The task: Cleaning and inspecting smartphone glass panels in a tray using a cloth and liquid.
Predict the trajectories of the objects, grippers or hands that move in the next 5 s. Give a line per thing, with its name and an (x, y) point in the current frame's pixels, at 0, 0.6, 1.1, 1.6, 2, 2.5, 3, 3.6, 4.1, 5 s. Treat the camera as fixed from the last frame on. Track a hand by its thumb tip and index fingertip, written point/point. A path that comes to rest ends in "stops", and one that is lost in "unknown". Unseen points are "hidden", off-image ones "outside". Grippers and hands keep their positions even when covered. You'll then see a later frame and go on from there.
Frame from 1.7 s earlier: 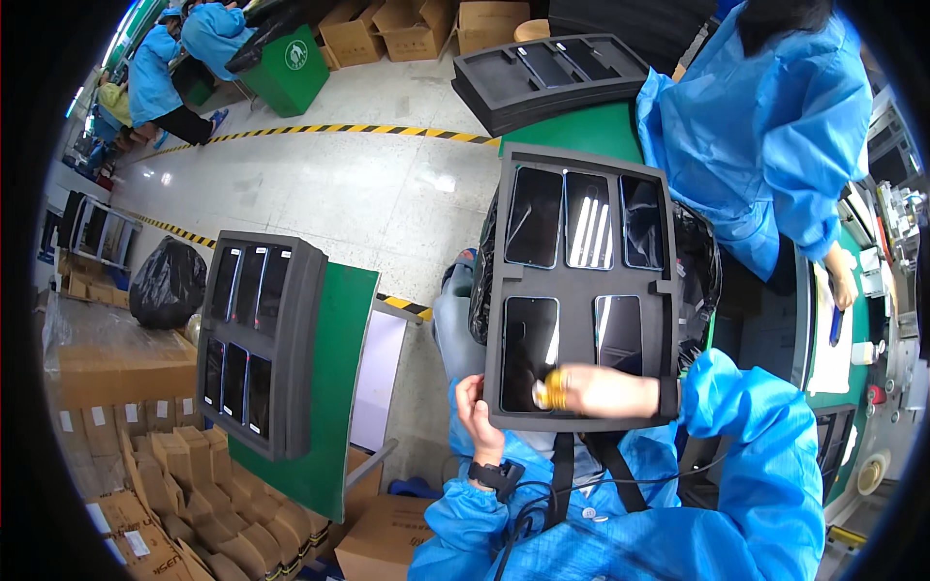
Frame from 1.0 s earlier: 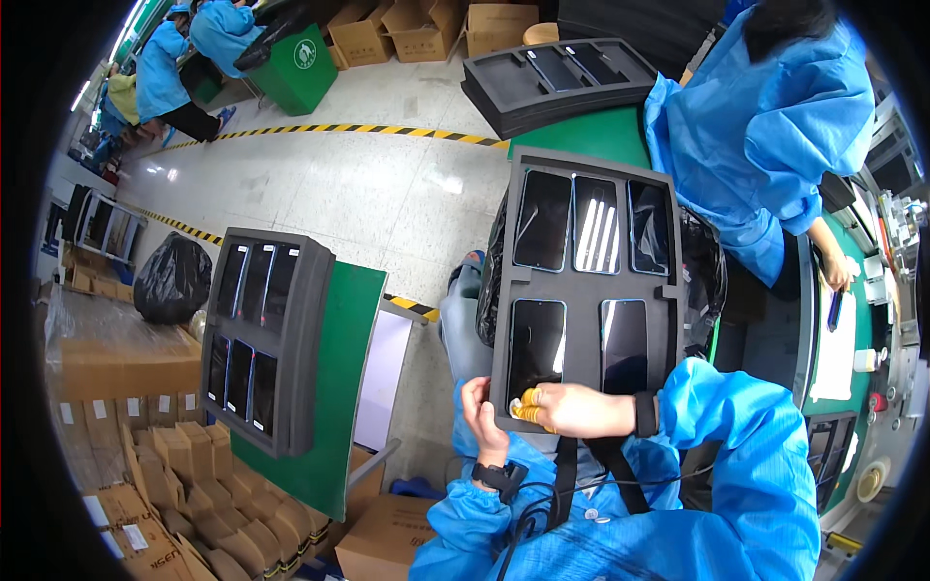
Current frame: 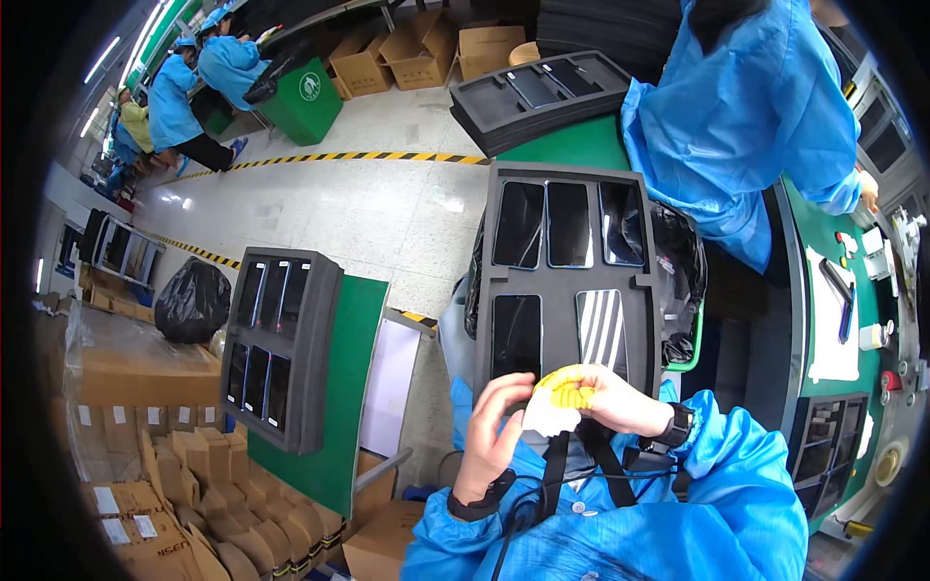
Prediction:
small white cloth: (549, 415) (573, 422) (572, 427) (626, 396) (785, 416) (885, 334) (878, 328) (880, 324) (697, 337) (595, 259)
left hand: (520, 412)/(526, 391) (555, 429)/(553, 420) (563, 432)/(560, 432) (610, 424)/(612, 404) (638, 420)/(636, 395) (632, 412)/(627, 392) (628, 401)/(619, 397) (632, 416)/(629, 401) (563, 411)/(565, 400) (438, 338)/(409, 338)
right hand: (562, 406)/(538, 388) (590, 417)/(583, 402) (583, 430)/(587, 413) (624, 419)/(629, 394) (786, 424)/(789, 417) (887, 340)/(889, 338) (880, 332)/(882, 330) (879, 329)/(879, 324) (707, 337)/(704, 329) (613, 267)/(599, 256)

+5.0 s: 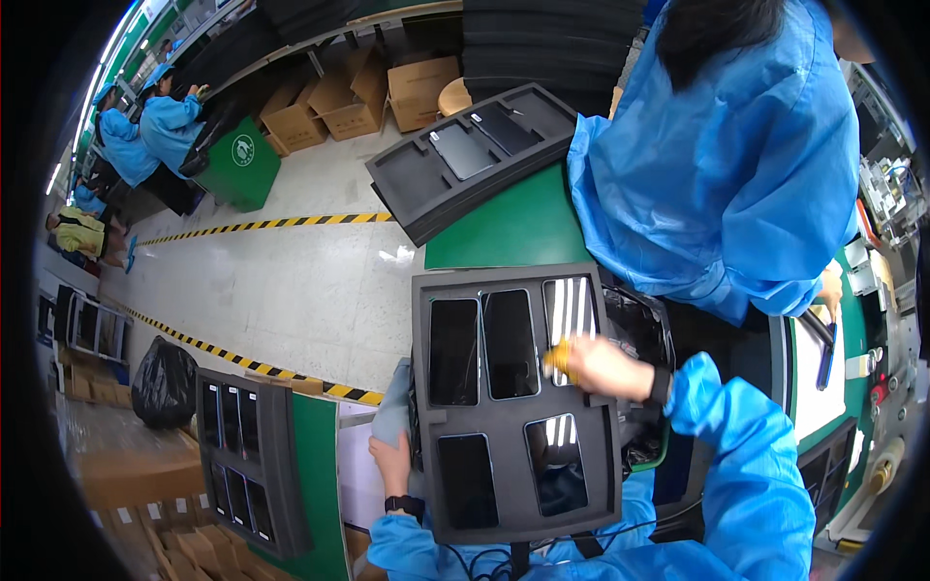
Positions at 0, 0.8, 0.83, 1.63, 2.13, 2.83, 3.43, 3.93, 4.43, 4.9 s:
small white cloth: (548, 366) (560, 335) (569, 316) (569, 287) (576, 363) (553, 284) (530, 304) (528, 410) (495, 351) (491, 292)
left hand: (400, 436)/(371, 437) (387, 397)/(368, 395) (387, 396)/(368, 394) (392, 392)/(376, 391) stops
right hand: (569, 372)/(552, 363) (588, 361)/(569, 347) (591, 334)/(573, 319) (583, 300)/(573, 289) (590, 376)/(583, 367) (569, 295)/(555, 278) (548, 316)/(535, 300) (554, 402)/(536, 393) (517, 366)/(501, 354) (509, 304)/(497, 290)

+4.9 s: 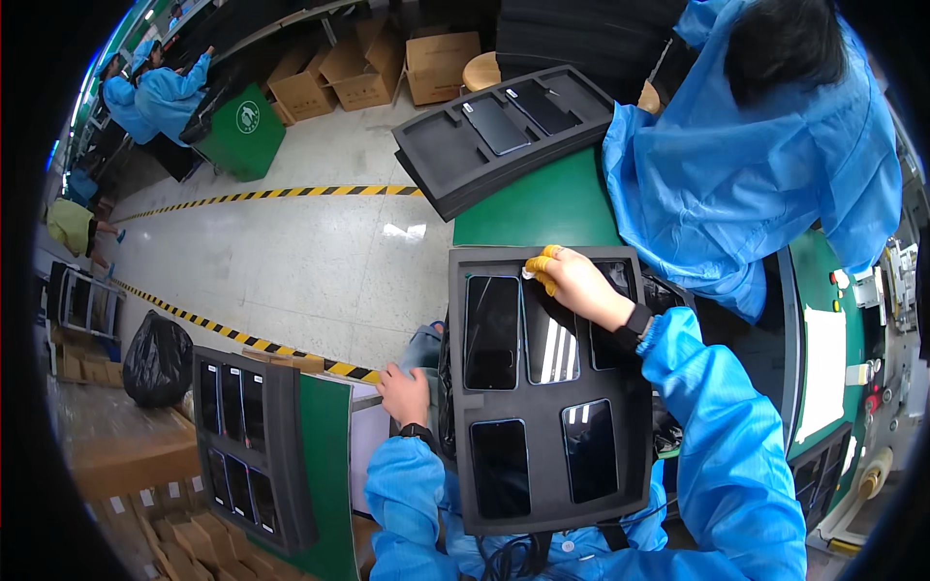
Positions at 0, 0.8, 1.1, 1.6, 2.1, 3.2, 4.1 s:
small white cloth: (527, 273) (535, 317) (545, 332) (553, 275) (562, 313) (559, 286) (498, 269)
right hand: (546, 287)/(533, 272) (559, 335)/(546, 325) (574, 341)/(553, 327) (567, 282)/(555, 273) (574, 325)/(567, 314) (559, 298)/(565, 290) (511, 277)/(506, 268)

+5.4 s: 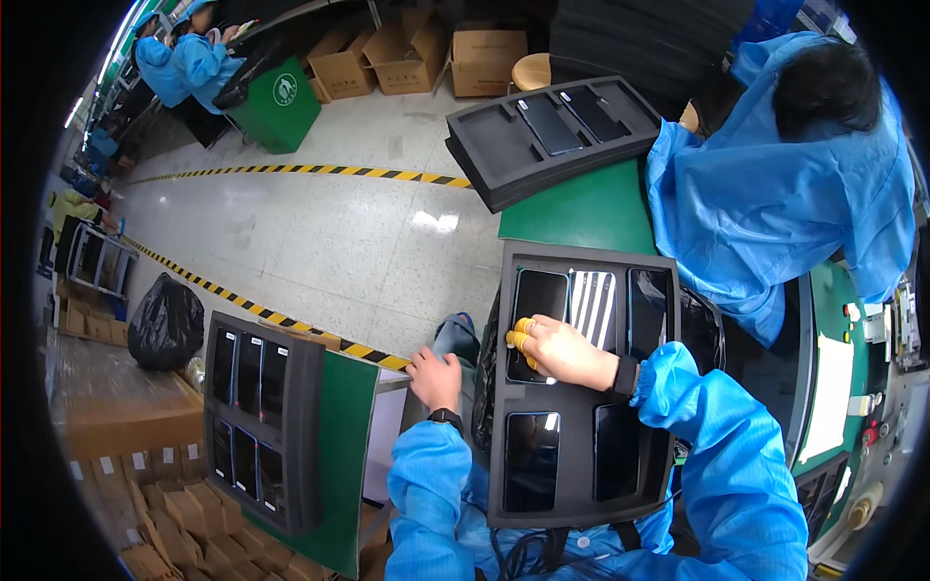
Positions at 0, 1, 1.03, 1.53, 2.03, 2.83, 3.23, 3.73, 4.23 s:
small white cloth: (511, 341) (549, 394) (545, 394) (540, 316) (518, 333) (545, 327) (669, 434) (648, 451) outside
foam tray with five glass panels: (586, 388) (586, 388) (586, 388) (586, 388) (586, 388) (586, 388) (591, 395) (595, 412) (728, 503)
left hand: (444, 357)/(428, 358) (444, 356)/(429, 357) (444, 356)/(429, 357) (445, 357)/(428, 357) (445, 357)/(430, 358) (444, 357)/(427, 357) (457, 404)/(458, 393) (472, 445)/(459, 418) (594, 523)/(610, 481)
right hand: (530, 357)/(523, 347) (573, 404)/(564, 393) (568, 404)/(561, 394) (556, 327)/(553, 315) (538, 343)/(529, 329) (568, 341)/(556, 327) (667, 433)/(669, 424) (647, 457)/(647, 449) outside

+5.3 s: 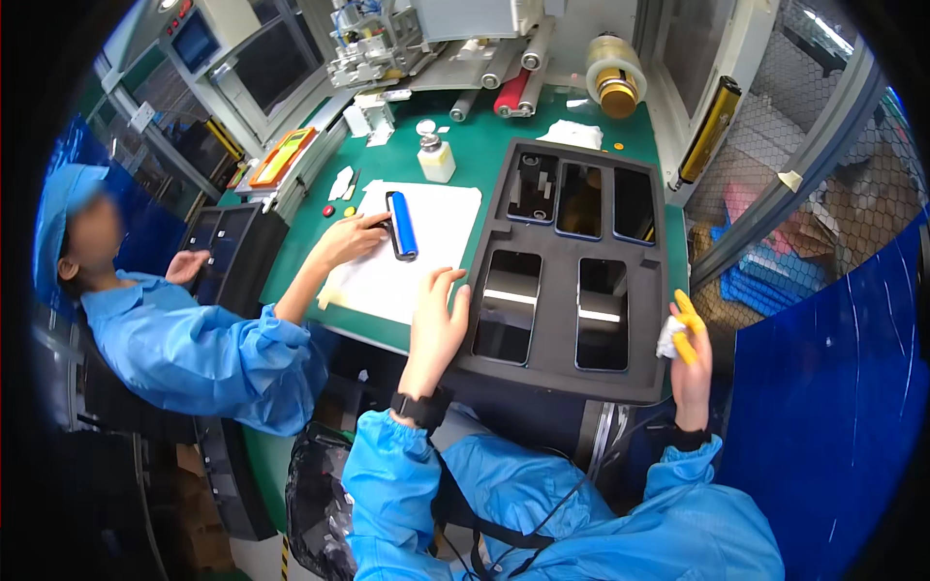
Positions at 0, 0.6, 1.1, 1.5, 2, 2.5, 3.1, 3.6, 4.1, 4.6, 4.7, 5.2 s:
small white cloth: (670, 338) outside outside outside outside outside outside outside outside outside outside outside
right hand: (676, 337)/(675, 319) outside unknown

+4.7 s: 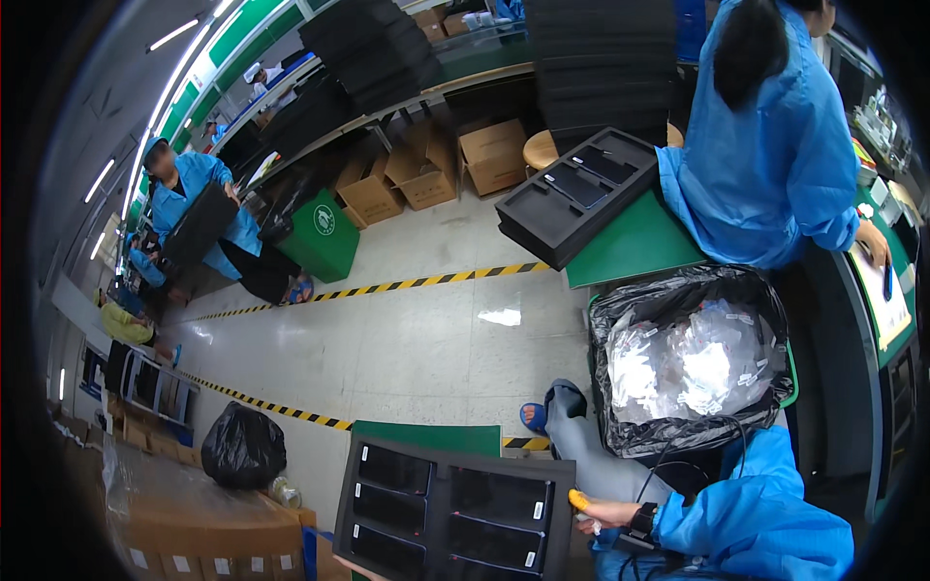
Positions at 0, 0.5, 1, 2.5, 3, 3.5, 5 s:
small white cloth: (587, 521) (592, 527) (597, 532) hidden (712, 525) (701, 528) (746, 502)
foam tray stack with six labeled panels: (450, 511) (458, 525) (461, 530) (581, 435) (663, 368) (663, 371) (690, 355)
left hand: (348, 450)/(361, 442) (346, 425)/(358, 419) (329, 435)/(339, 429) (441, 315)/(445, 313) (513, 245)/(514, 246) (522, 270)/(521, 271) (676, 530)/(669, 516)
right hand: (570, 503)/(563, 508) (563, 521)/(563, 515) (569, 520)/(572, 500) (694, 536)/(703, 492) (805, 389)/(805, 385) (730, 511)/(731, 500) (745, 468)/(735, 479)

